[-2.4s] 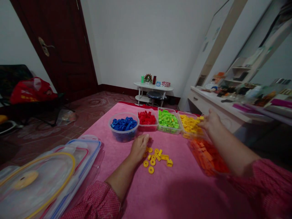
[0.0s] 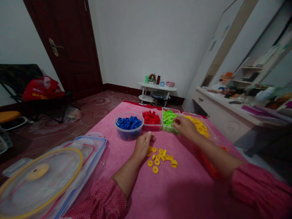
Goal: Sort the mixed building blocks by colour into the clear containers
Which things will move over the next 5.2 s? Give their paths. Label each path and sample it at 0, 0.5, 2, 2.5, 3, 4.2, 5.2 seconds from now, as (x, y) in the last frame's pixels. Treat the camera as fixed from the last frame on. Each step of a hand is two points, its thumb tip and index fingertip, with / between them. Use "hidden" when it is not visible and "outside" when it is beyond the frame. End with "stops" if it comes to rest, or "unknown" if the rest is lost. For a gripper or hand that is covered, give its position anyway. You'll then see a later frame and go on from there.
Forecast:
handful of yellow blocks: (165, 156) (153, 146) (166, 151) (162, 146) (166, 146) (169, 147) hidden
left hand: (150, 131)/(156, 136) (149, 131)/(153, 134) (156, 145)/(157, 144) (157, 145)/(160, 141) (155, 143)/(157, 143) (162, 140)/(162, 131) (158, 143)/(161, 145)
right hand: (173, 125)/(174, 122) (154, 151)/(150, 149) (172, 156)/(168, 150) (165, 144)/(160, 139) (168, 146)/(164, 140) (168, 139)/(167, 141) (189, 122)/(188, 124)

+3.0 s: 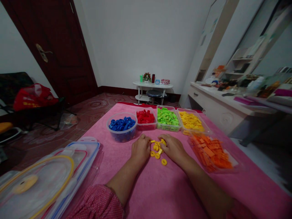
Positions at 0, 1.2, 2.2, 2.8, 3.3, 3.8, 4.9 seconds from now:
handful of yellow blocks: hidden hidden (160, 154) (160, 154) (158, 152) (158, 151) (173, 141)
left hand: (149, 142)/(152, 142) (154, 138)/(155, 129) (152, 142)/(156, 144) (151, 139)/(155, 138) (150, 137)/(153, 136) (153, 155)/(155, 148) (165, 169)/(168, 164)
right hand: (162, 144)/(159, 138) (161, 137)/(159, 139) (183, 118)/(182, 120) (171, 126)/(167, 123) (160, 151)/(156, 150) (158, 153)/(155, 153) (171, 133)/(171, 135)

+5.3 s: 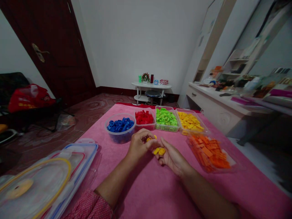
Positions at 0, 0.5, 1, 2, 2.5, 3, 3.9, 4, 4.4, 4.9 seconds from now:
handful of yellow blocks: (159, 151) (174, 136) hidden hidden hidden hidden hidden hidden hidden hidden
handful of yellow blocks: hidden (161, 150) (161, 150) (160, 144) (163, 143) (167, 148) (162, 141) (161, 142) (160, 141) (156, 148)
left hand: (156, 140)/(156, 141) (154, 142)/(155, 138) (158, 151)/(159, 145) (153, 145)/(157, 138) (154, 146)/(157, 144) (158, 149)/(164, 148) (144, 135)/(149, 132) (142, 133)/(149, 130) (140, 131)/(150, 128) (146, 135)/(155, 134)
right hand: (160, 138)/(155, 145) (174, 129)/(171, 131) unknown

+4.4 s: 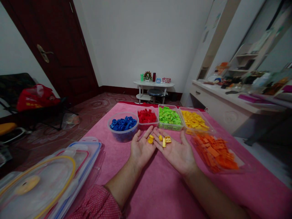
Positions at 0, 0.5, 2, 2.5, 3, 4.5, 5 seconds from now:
handful of yellow blocks: (163, 140) (159, 147) (159, 156) (184, 134) (197, 109) hidden hidden
left hand: (143, 130)/(153, 126) (149, 134)/(158, 133) (159, 139)/(165, 142) (157, 140)/(159, 137) (158, 144)/(162, 142) (158, 145)/(161, 148) (158, 146)/(161, 148)
right hand: (179, 130)/(161, 128) (162, 152)/(154, 132) unknown

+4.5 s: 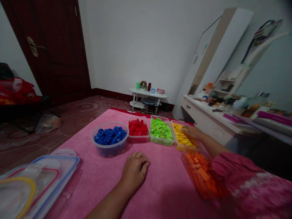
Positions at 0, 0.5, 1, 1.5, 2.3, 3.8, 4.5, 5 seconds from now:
round yellow-rimmed lid: (10, 200) (10, 200) (10, 200) (10, 200) outside hidden (111, 132) (112, 131)
left hand: (147, 164)/(150, 167) (147, 164)/(150, 167) (146, 164)/(150, 165) (146, 164)/(149, 164) outside/(41, 210) unknown
right hand: (180, 130)/(180, 129) (178, 136)/(177, 132) (162, 144)/(159, 137) (148, 186)/(145, 169) (150, 183)/(146, 174) stops

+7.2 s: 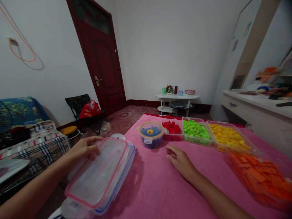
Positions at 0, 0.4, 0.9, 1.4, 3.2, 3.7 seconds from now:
round yellow-rimmed lid: (151, 130) (142, 123) stops
round container of blue blocks: (151, 136) (142, 129) stops
container of red blocks: (172, 130) (172, 130) (171, 130) (178, 145) (208, 178) (208, 178)
rectangular red-rimmed lid: hidden (111, 174) (119, 173) (154, 189) (187, 110) (166, 108)
right hand: (169, 157)/(164, 148) (148, 143)/(147, 133) (177, 138)/(175, 134) (190, 155)/(189, 158) (197, 110)/(195, 110) (171, 109)/(172, 108)

